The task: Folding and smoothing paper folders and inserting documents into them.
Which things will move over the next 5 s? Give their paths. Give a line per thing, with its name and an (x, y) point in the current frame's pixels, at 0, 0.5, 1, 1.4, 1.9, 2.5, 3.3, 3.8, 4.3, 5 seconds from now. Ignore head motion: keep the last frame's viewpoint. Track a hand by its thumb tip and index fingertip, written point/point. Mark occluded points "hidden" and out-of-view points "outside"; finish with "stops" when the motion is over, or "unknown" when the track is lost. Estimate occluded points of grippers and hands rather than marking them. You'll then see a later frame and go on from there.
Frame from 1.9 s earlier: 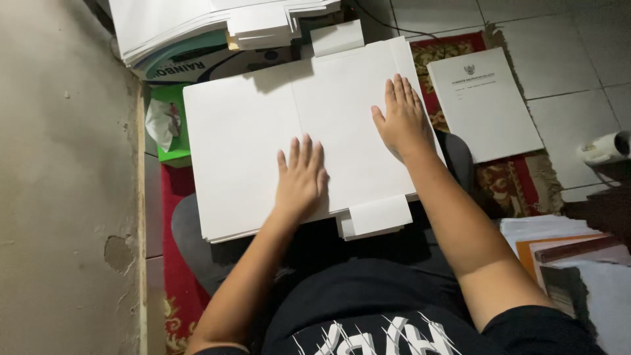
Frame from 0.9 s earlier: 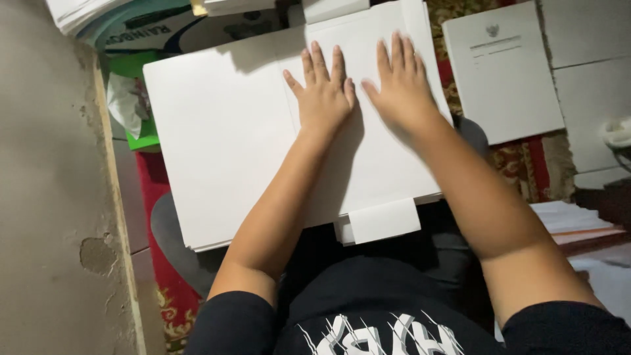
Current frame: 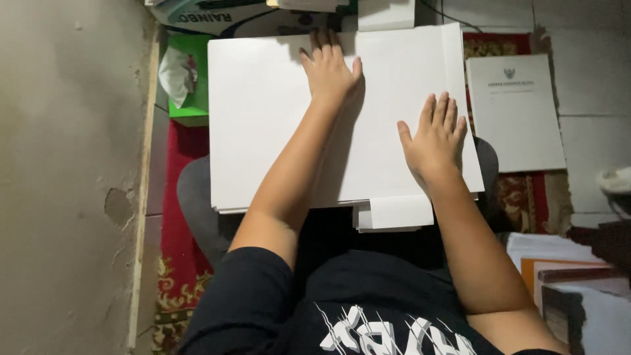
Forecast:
white paper folder with printed emblem: (516, 113) (516, 113) (516, 113) (516, 113) (512, 113) (511, 116) (527, 54) (428, 99) (397, 112) (393, 115)
left hand: (358, 60)/(330, 32) (365, 174)/(359, 141) (412, 109)/(404, 72) (405, 106)/(400, 70) (403, 107)/(400, 70) (403, 107)/(400, 70) (493, 123)/(476, 75) (363, 121)/(377, 98) (330, 113)/(325, 92) (336, 145)/(331, 109)
right hand: (402, 122)/(434, 95) (398, 123)/(432, 99) (426, 162)/(436, 127) (486, 128)/(490, 123) (475, 137)/(487, 131) (476, 137)/(488, 133) (529, 115)/(525, 100) (479, 157)/(508, 123) (458, 128)/(469, 103) (451, 132)/(454, 107)

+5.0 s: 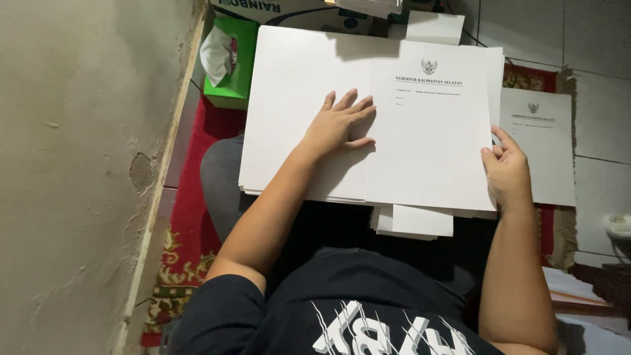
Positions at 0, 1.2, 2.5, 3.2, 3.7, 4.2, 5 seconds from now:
white paper folder with printed emblem: (431, 125) (441, 113) (372, 120) (375, 118) (372, 121) (379, 125) (377, 120)
left hand: (372, 145)/(373, 109) (370, 139)/(375, 113) (354, 108)/(356, 88) (349, 104)/(349, 76) (347, 105)/(347, 80) (346, 102)/(344, 79) (345, 100)/(345, 73)
right hand: (486, 150)/(491, 127) (513, 132)/(481, 115) (369, 168)/(370, 136) (360, 66)/(375, 39) (355, 133)/(366, 101) (354, 66)/(371, 38) (353, 70)/(370, 46)

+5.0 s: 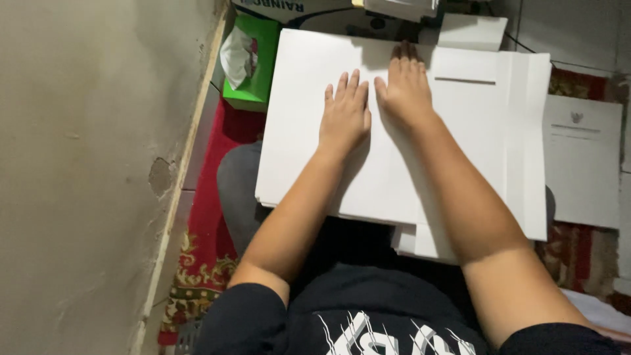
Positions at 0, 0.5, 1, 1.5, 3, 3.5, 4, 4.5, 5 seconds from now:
left hand: (366, 111)/(367, 82) (366, 107)/(367, 81) (398, 137)/(407, 109) (411, 118)/(409, 106) (417, 113)/(409, 76) stops
right hand: (376, 78)/(396, 52) (382, 101)/(402, 68) (473, 166)/(491, 139) (523, 176)/(525, 132) (513, 53)/(527, 33) (495, 177)/(513, 147) (506, 92)/(520, 65) (486, 116)/(499, 81) (466, 238)/(488, 171)

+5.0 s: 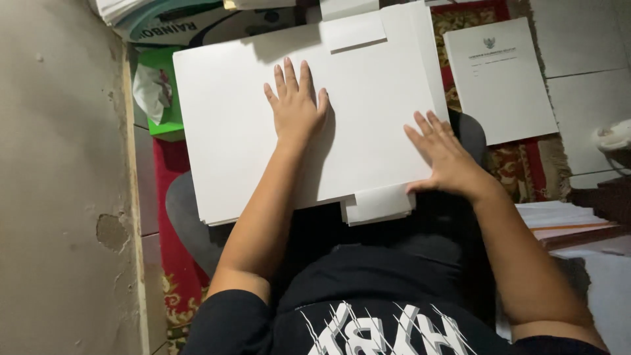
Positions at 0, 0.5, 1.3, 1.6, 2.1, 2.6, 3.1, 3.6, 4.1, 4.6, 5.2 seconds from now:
left hand: (322, 91)/(303, 63) (324, 92)/(304, 63) (327, 94)/(305, 63) (325, 94)/(304, 64) (325, 95)/(303, 65) (325, 93)/(303, 61) (319, 91)/(299, 61) (335, 118)/(313, 85) (331, 113)/(310, 80) (310, 44)/(288, 17) (291, 106)/(286, 74)
right hand: (407, 193)/(406, 125) (389, 202)/(367, 142) (345, 138)/(356, 92) (343, 76)/(365, 43) (328, 43)/(336, 13) (330, 21)/(345, 22) (355, 1)/outside (381, 61)/(400, 35) (383, 58)/(403, 30) (382, 60)/(401, 32) (303, 153)/(302, 115)

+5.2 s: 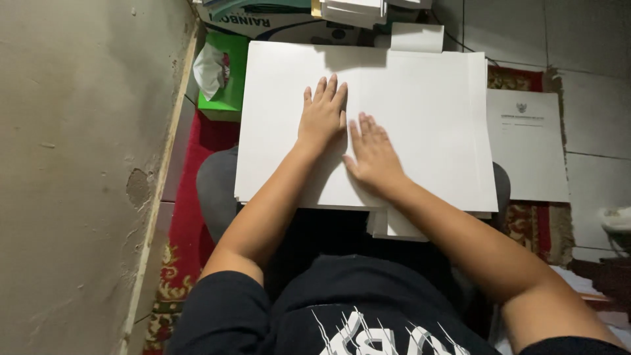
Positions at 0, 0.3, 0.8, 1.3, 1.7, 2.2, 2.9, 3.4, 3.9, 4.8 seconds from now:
left hand: (341, 113)/(345, 84) (318, 101)/(324, 78) (325, 101)/(325, 77) (364, 143)/(365, 113) (376, 81)/(367, 60) (375, 110)/(367, 83) (372, 137)/(365, 109) (377, 101)/(367, 72) (373, 66)/(363, 70) (468, 131)/(478, 104)
right hand: (344, 158)/(352, 123) (325, 95)/(338, 65) (416, 67)/(456, 46) (435, 112)/(464, 91) (436, 111)/(465, 89) (436, 110)/(465, 88) (431, 162)/(466, 138) (437, 66)/(464, 46) (435, 162)/(461, 134) (490, 172)/(496, 171)

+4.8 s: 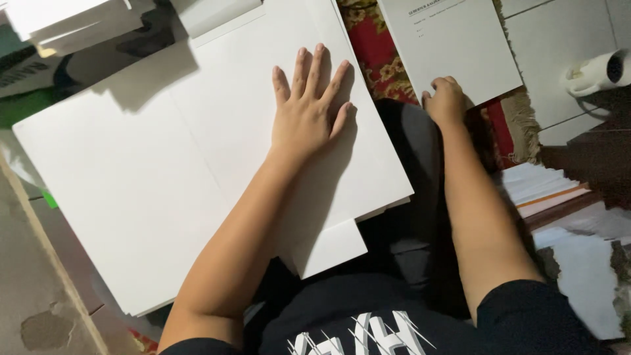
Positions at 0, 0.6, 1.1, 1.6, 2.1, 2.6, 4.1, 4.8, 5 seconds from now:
white paper folder with printed emblem: (449, 41) (450, 42) (455, 38) (376, 71) (258, 146) (276, 140) (262, 150) (235, 144) (159, 222)
left hand: (350, 106)/(346, 62) (354, 105)/(349, 61) (354, 109)/(346, 63) (389, 192)/(365, 110) (189, 272)/(234, 230) (193, 185)/(182, 173) (219, 201)/(190, 150) (201, 196)/(183, 163) outside
right hand: (426, 92)/(433, 87) (419, 94)/(432, 92) (444, 85)/(443, 85) (413, 195)/(405, 198) (358, 209)/(376, 153) (360, 154)/(363, 122) (310, 194)/(338, 134) (244, 233)/(201, 208) (210, 252)/(204, 197)

